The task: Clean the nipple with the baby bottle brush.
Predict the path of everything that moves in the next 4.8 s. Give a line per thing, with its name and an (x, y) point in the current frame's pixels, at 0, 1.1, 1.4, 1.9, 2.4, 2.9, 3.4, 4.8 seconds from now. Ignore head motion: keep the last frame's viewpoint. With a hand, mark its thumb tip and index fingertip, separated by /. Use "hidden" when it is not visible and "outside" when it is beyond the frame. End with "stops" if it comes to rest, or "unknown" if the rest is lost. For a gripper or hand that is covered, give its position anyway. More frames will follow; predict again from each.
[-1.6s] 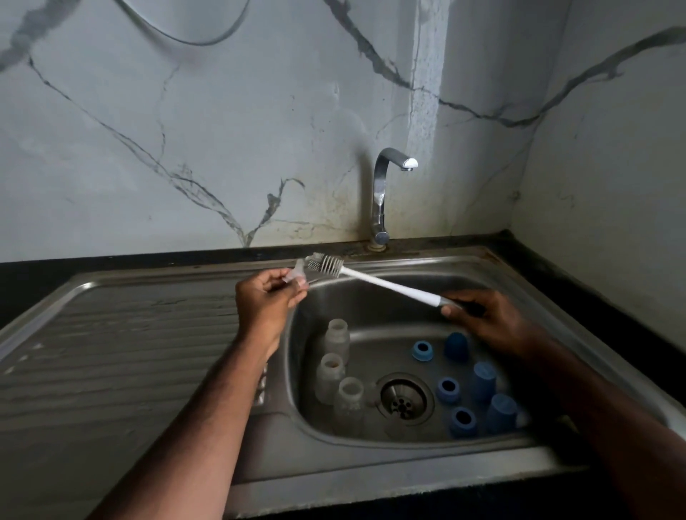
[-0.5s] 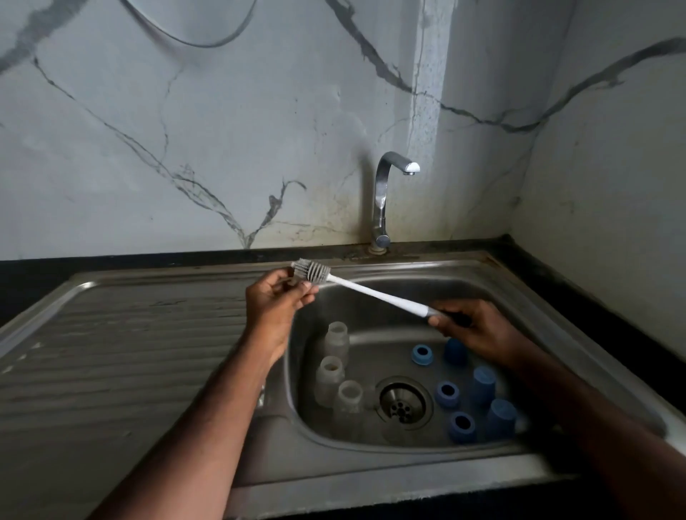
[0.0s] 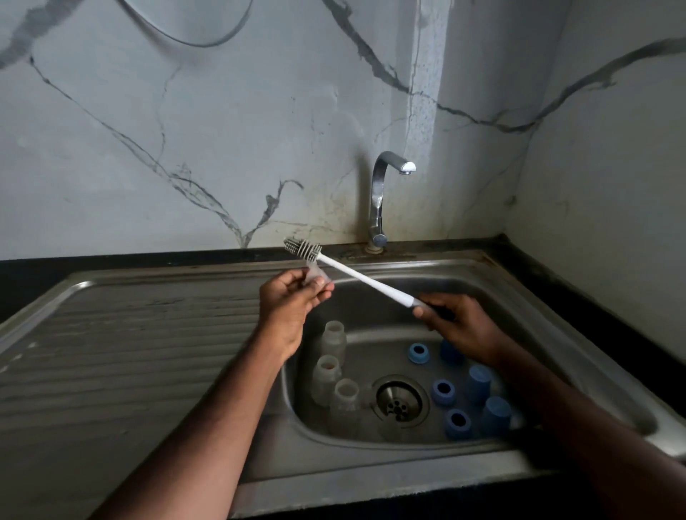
white baby bottle brush: (370, 282) (387, 284) (366, 282) (375, 291) (386, 290) (385, 277) (377, 288) (408, 283)
clear bottle nipple: (315, 272) (293, 262) (324, 275) (291, 270) (295, 275) (305, 267) (321, 277) (329, 294)
left hand: (322, 285)/(320, 275) (301, 273)/(299, 268) (326, 283)/(326, 278) (296, 274)/(298, 271) (302, 282)/(301, 268) (309, 272)/(313, 271) (322, 281)/(328, 287) (330, 301)/(330, 289)
right hand: (415, 310)/(412, 313) (435, 312)/(425, 306) (416, 312)/(409, 307) (425, 316)/(417, 315) (433, 314)/(426, 313) (431, 307)/(424, 306) (426, 315)/(417, 316) (457, 304)/(448, 302)

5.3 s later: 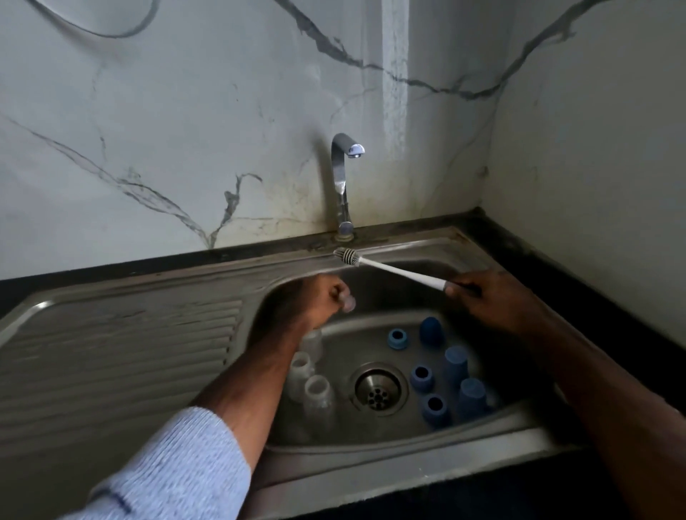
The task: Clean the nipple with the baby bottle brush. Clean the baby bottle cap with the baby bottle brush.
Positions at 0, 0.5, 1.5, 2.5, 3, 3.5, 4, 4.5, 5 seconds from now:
white baby bottle brush: (405, 273) (407, 278) (409, 278) (368, 282) (363, 287) (355, 301) (348, 289) (353, 290) (350, 285)
clear bottle nipple: (347, 303) (353, 337) hidden (348, 342) stops
light blue bottle ring cap: (398, 338) (398, 338) (398, 338) (265, 283) (269, 283) (267, 301) (259, 282) (265, 292) (260, 286)
left hand: (351, 306)/(350, 301) (347, 335)/(355, 328) (388, 341)/(390, 313) (264, 289)/(263, 269) (267, 293)/(268, 270) (255, 283)/(274, 298) (255, 281)/(264, 267) (262, 288)/(271, 287) (252, 282)/(263, 277)
right hand: (449, 286)/(445, 283) (447, 283)/(446, 282) (447, 284)/(448, 284) (423, 298)/(418, 288) (419, 300)/(413, 290) (417, 311)/(408, 293) (405, 302)/(402, 291) (413, 298)/(410, 273) (410, 296)/(409, 273)

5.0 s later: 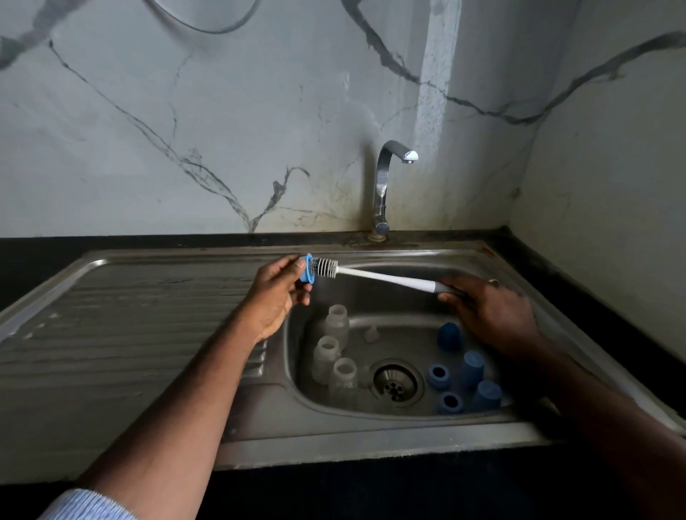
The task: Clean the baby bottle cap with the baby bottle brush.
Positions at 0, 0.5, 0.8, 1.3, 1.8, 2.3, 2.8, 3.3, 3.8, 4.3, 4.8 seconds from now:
left hand: (302, 263)/(311, 260) (302, 258)/(318, 267) (306, 273)/(311, 253) (308, 269)/(316, 261) (307, 268)/(315, 264) (307, 279)/(303, 257) (314, 269)/(302, 247) (306, 269)/(305, 249) (297, 268)/(304, 249) (304, 271)/(313, 274) (299, 261)/(309, 261)
right hand: (445, 294)/(444, 274) (447, 292)/(444, 271) (444, 297)/(441, 276) (439, 299)/(435, 282) (440, 299)/(437, 282) (440, 298)/(435, 299) (436, 297)/(434, 297) (434, 295)/(434, 299) (441, 298)/(437, 284) (443, 298)/(444, 277) (442, 295)/(443, 274)

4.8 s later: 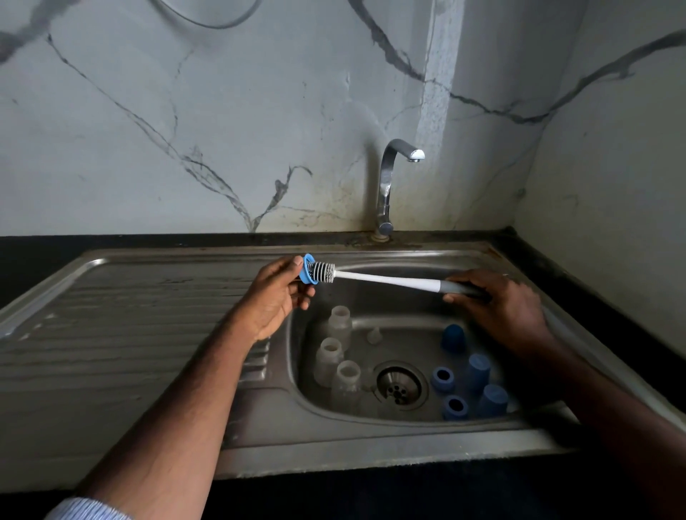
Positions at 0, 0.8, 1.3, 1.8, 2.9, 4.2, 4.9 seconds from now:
light blue bottle ring cap: (308, 269) (312, 268) (303, 260) (291, 253) (317, 258) (296, 251) (311, 261)
left hand: (302, 261)/(313, 262) (306, 265)/(315, 254) (302, 261)/(305, 248) (290, 260)/(291, 242) (316, 256)/(318, 248) (292, 250)/(298, 239) (324, 272)/(319, 256)
right hand: (449, 297)/(449, 276) (456, 292)/(457, 273) (449, 299)/(448, 279) (447, 299)/(444, 287) (440, 299)/(433, 286) stops

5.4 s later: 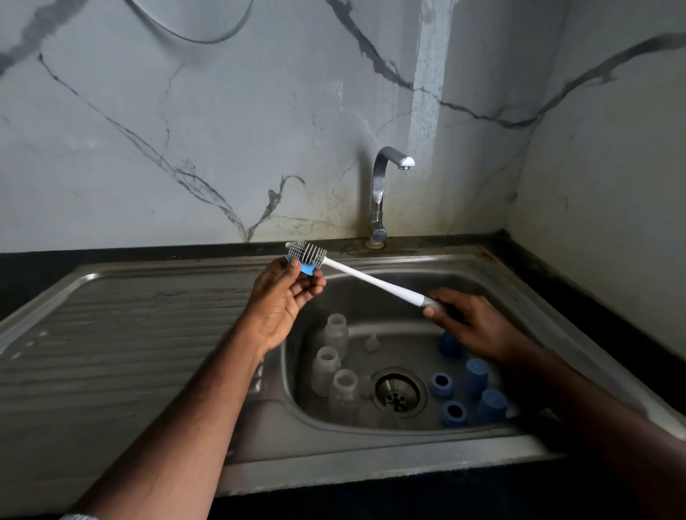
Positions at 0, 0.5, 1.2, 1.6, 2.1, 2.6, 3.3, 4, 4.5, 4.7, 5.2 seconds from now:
light blue bottle ring cap: (302, 266) (303, 261) (297, 256) (314, 266) (322, 269) (309, 270) (305, 266) (307, 262) (302, 265) (284, 254) (297, 264)
left hand: (303, 258)/(307, 262) (288, 251)/(315, 260) (289, 252)/(304, 254) (312, 265)/(310, 260) (323, 273)/(325, 259) (307, 275)/(314, 260) (301, 271)/(307, 255) (303, 269)/(311, 251) (298, 270)/(305, 252) (281, 252)/(290, 247) (283, 255)/(309, 259)

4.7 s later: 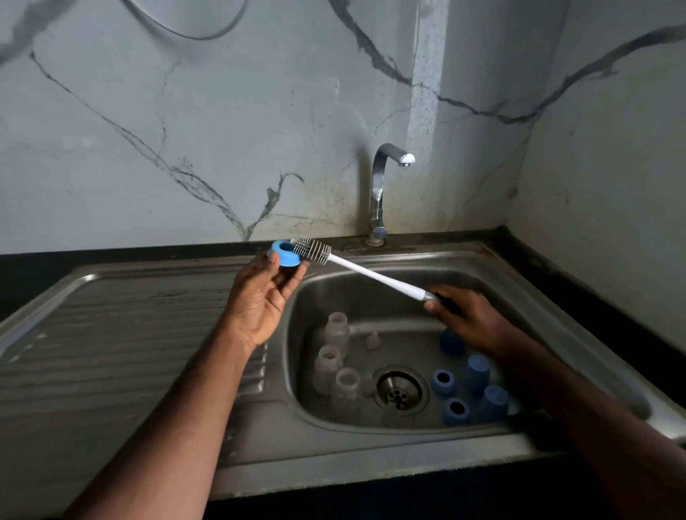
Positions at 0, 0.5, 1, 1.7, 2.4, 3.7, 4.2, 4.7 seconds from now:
white baby bottle brush: (377, 277) (366, 273) (371, 282) (362, 272) (361, 278) (368, 274) (381, 272) (374, 287)
light blue bottle ring cap: (285, 253) (298, 263) (282, 253) (298, 256) (309, 264) (306, 263) (292, 272) (284, 257)
left hand: (282, 251)/(291, 246) (284, 254)/(310, 258) (267, 248)/(293, 252) (298, 255)/(295, 252) (320, 275)/(306, 260) (303, 264)/(307, 253) (300, 281)/(293, 253) (296, 276)/(278, 249)
right hand: (424, 301)/(419, 298) (419, 302)/(413, 288) (423, 305)/(419, 287) (411, 303)/(405, 300) (412, 305)/(407, 303) (417, 303)/(412, 308) (428, 299)/(425, 301) (424, 310)/(415, 291)

